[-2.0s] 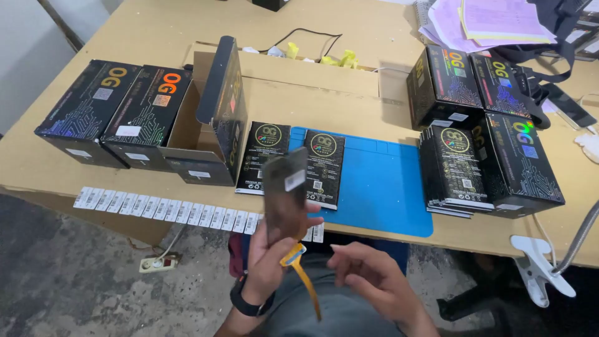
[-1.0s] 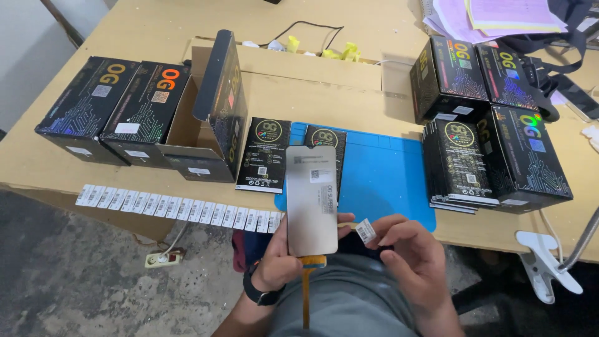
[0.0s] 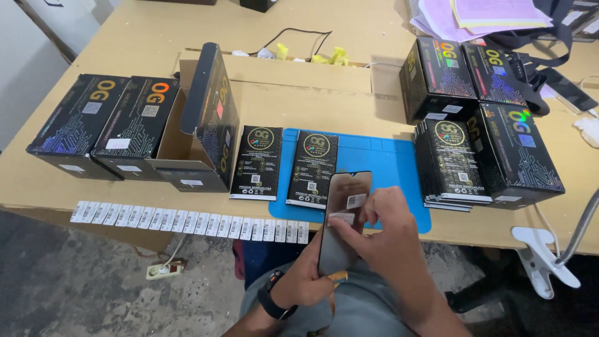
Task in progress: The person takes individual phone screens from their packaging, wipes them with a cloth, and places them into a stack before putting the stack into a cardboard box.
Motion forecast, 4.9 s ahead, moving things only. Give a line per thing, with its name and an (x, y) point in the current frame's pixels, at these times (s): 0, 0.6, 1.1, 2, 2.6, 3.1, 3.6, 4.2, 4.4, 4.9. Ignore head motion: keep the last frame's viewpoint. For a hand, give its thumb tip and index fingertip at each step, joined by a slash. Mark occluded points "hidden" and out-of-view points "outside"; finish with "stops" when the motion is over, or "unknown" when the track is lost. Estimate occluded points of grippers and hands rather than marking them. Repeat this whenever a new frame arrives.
phone screen with orange flex cable: (343, 223) (335, 208) (411, 226) (423, 237) (452, 233) (461, 231) (429, 237) hidden hidden hidden
black OG screen sleeve: (313, 169) (313, 169) (313, 169) (341, 199) (340, 220) (343, 237) (374, 248) (392, 220) (412, 199) (459, 160)
small white barcode sticker: (342, 219) (331, 207) hidden hidden hidden hidden hidden hidden hidden hidden
left hand: (342, 271)/(342, 216) (338, 253)/(338, 205) (397, 261)/(407, 222) (338, 231)/(350, 198) (344, 248)/(358, 192) (340, 251)/(361, 219) (380, 278)/(379, 216) (407, 254)/(383, 180) (434, 227)/(395, 153) (460, 232)/(455, 181)
right hand: (333, 220)/(369, 225) (398, 302)/(370, 279) (400, 260)/(394, 240) (424, 259)/(421, 238) (448, 255)/(449, 235) (452, 257)/(459, 231) (427, 259)/(418, 242) (385, 275)/(405, 230) (407, 256)/(433, 226) (468, 210)/(475, 182)

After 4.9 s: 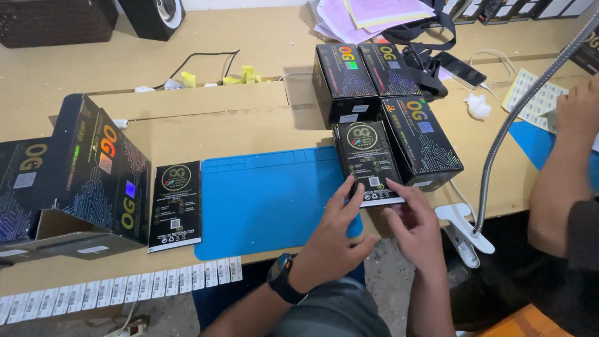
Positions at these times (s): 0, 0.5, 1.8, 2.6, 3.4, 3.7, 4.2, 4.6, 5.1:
phone screen with orange flex cable: hidden hidden hidden hidden (304, 223) (317, 199) (310, 214) (312, 242) (311, 258)
black OG screen sleeve: (176, 205) (176, 205) (208, 208) (278, 244) (229, 249) (202, 239) (172, 220) (159, 225) (159, 225)
left hand: (377, 235)/(364, 185) (264, 231)/(242, 198) (223, 232)/(195, 208) (266, 276)/(264, 238) (219, 280)/(218, 243) (207, 274)/(187, 236) (211, 242)/(211, 229) (226, 253)/(248, 222) (270, 305)/(304, 242)
right hand: (387, 208)/(387, 180) (392, 198)/(399, 175) (314, 240)/(305, 236) (337, 220)/(334, 221) (343, 221)/(334, 215) (355, 214)/(350, 202) (350, 221)/(344, 214) (350, 219)/(343, 222) (345, 213)/(337, 213)

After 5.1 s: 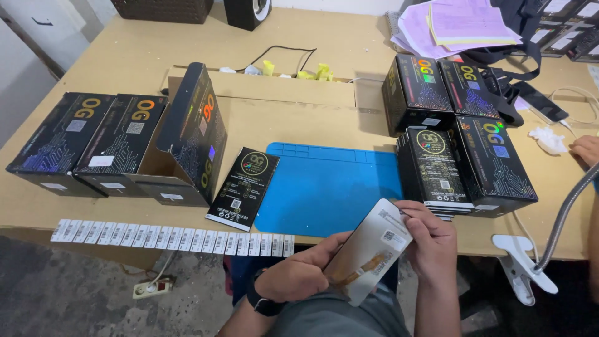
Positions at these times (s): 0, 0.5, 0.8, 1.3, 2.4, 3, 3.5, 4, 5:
phone screen with orange flex cable: (369, 252) (308, 195) (306, 194) (317, 201) (308, 195) (294, 187) (314, 197) (332, 204) (324, 203)
left hand: (328, 283)/(365, 234) (300, 235)/(297, 182) (306, 253)/(293, 180) (316, 259)/(303, 186) (307, 257)/(296, 180) (298, 250)/(278, 175) (313, 261)/(301, 185) (335, 256)/(316, 196) (325, 236)/(306, 193)
right hand: (407, 217)/(398, 215) (351, 275)/(342, 251) (333, 301)/(316, 256) (342, 286)/(316, 258) (342, 287)/(318, 254) (335, 313)/(315, 301) (338, 301)/(332, 271) (343, 273)/(337, 257) (322, 253)/(347, 203)

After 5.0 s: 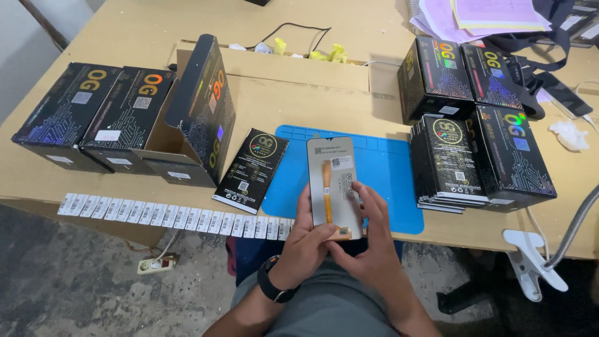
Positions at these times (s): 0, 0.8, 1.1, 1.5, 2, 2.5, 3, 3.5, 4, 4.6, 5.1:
phone screen with orange flex cable: (334, 188) (341, 190) (349, 191) (368, 218) (381, 247) (391, 255) (364, 198) (375, 191) (367, 207) (340, 247) (363, 215)
left hand: (333, 222)/(315, 177) (346, 230)/(323, 181) (346, 232)/(341, 182) (353, 258)/(371, 206) (357, 279)/(390, 234) (359, 284)/(382, 223) (345, 237)/(338, 185) (364, 255)/(379, 232) (369, 273)/(374, 263) (338, 251)/(339, 248) (326, 241)/(341, 223)
right hand: (330, 239)/(359, 189) (339, 245)/(368, 200) (361, 246)/(369, 226) (373, 244)/(367, 248) (406, 221)/(404, 219) (440, 233)/(391, 200) (378, 202)/(406, 159) (384, 180)/(365, 163) (369, 199)/(355, 164) (342, 250)/(331, 189) (360, 212)/(364, 200)

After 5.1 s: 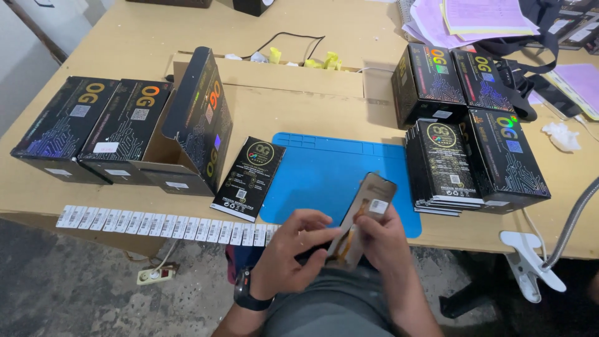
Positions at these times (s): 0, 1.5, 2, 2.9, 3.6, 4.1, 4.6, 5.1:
phone screen with orange flex cable: (362, 221) (370, 194) (350, 178) (374, 217) (368, 206) (370, 210) (370, 212) (373, 221)
clear printed protective film: hidden (370, 194) (340, 251) (378, 267) (364, 261) (359, 264) (373, 250) (374, 222)
left hand: (325, 248)/(339, 230) (354, 243)/(360, 232) (338, 229)/(345, 223) (333, 257)/(339, 209) (317, 222)/(315, 192) (316, 221)/(315, 192) (318, 223)/(318, 196) (319, 230)/(322, 200)
right hand: (358, 217)/(363, 205) (413, 161)/(414, 167) (358, 300)/(356, 294) (441, 270)/(439, 273) (422, 261)/(419, 263) (420, 268)/(419, 274) (430, 256)/(425, 255) (433, 254)/(437, 237)

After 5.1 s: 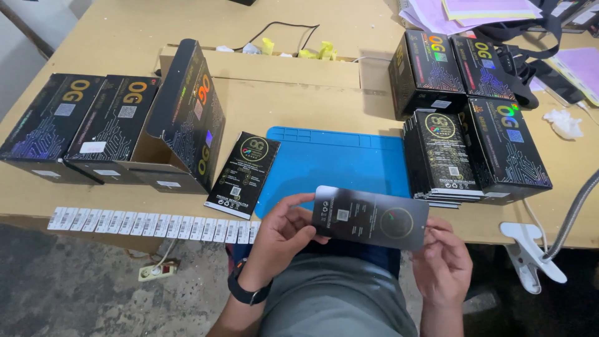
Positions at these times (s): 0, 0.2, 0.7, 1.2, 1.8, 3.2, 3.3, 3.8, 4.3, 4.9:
phone screen with orange flex cable: (370, 217) (369, 225) (361, 244) (362, 246) (360, 250) (370, 195) (374, 196) (372, 204) stops
clear printed protective film: (371, 218) (370, 225) (362, 242) (362, 242) (361, 234) (370, 195) (374, 196) (372, 204) stops
left hand: (314, 227)/(316, 197) (316, 231)/(319, 198) (305, 257)/(340, 217) (314, 247)/(336, 236) (309, 223)/(318, 241) (342, 237)/(344, 206) (342, 239)/(347, 209) (342, 245)/(344, 217) (348, 248)/(343, 221) (347, 249)/(344, 225)
right hand: (431, 249)/(435, 232) (427, 253)/(427, 250) (419, 267)/(415, 264) (422, 253)/(418, 253) (423, 235)/(421, 234) (351, 291)/(341, 236) (352, 287)/(341, 233) (417, 233)/(409, 197) (356, 250)/(352, 232) (373, 242)/(361, 220)

